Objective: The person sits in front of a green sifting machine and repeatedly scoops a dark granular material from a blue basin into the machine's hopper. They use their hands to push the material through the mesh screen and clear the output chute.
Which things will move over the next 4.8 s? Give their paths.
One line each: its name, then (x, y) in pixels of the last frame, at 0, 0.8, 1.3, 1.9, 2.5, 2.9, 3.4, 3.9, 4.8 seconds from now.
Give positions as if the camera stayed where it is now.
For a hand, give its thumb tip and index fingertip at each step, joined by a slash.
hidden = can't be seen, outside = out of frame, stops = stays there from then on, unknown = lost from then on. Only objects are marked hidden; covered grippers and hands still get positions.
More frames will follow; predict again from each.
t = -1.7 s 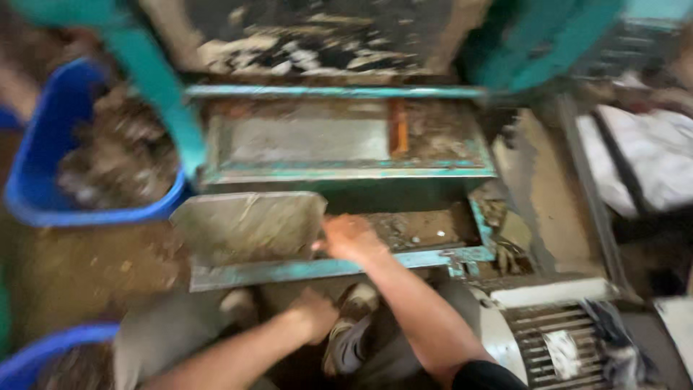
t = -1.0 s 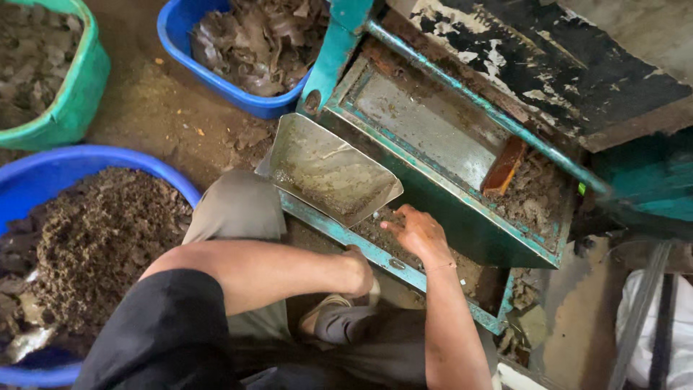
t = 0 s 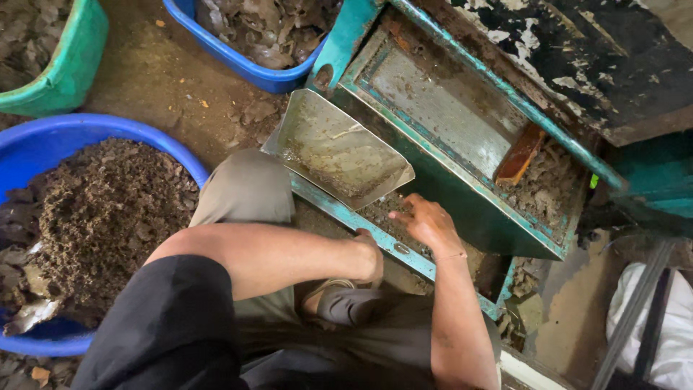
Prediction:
brown wooden scraper block: (519, 155) (519, 155) (519, 155) (519, 155) (525, 152) (391, 62) (417, 85) (515, 149) (510, 134)
left hand: (354, 276)/(360, 272) (354, 274)/(357, 270) (360, 274)/(362, 271) (380, 260)/(384, 260) (380, 270)/(383, 267) (382, 273)/(387, 269) (379, 274)/(385, 268) (373, 275)/(382, 268) (374, 280)/(382, 273)
right hand: (390, 215)/(407, 203) (386, 222)/(399, 204) (387, 201)/(402, 178) (464, 186)/(470, 184) (514, 139)/(514, 159) (397, 43)/(391, 63) (417, 71)/(414, 90) (500, 144)/(506, 160) (497, 141)/(501, 159)

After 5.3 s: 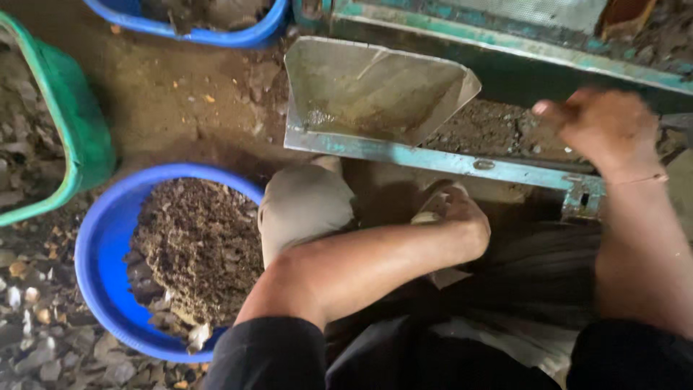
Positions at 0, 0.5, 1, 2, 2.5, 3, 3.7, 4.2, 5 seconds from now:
left hand: (454, 248)/(457, 233) (445, 245)/(442, 234) (444, 238)/(441, 233) (436, 243)/(442, 234) (443, 246)/(441, 238) (432, 249)/(440, 237) (430, 251)/(439, 239) (432, 250)/(440, 238) (435, 257)/(441, 245)
right hand: (544, 106)/(574, 112) (472, 135)/(493, 123) (462, 174)/(464, 139) (460, 174)/(464, 138) (461, 174)/(465, 138) (465, 174)/(468, 138) (465, 172)/(469, 137) stops

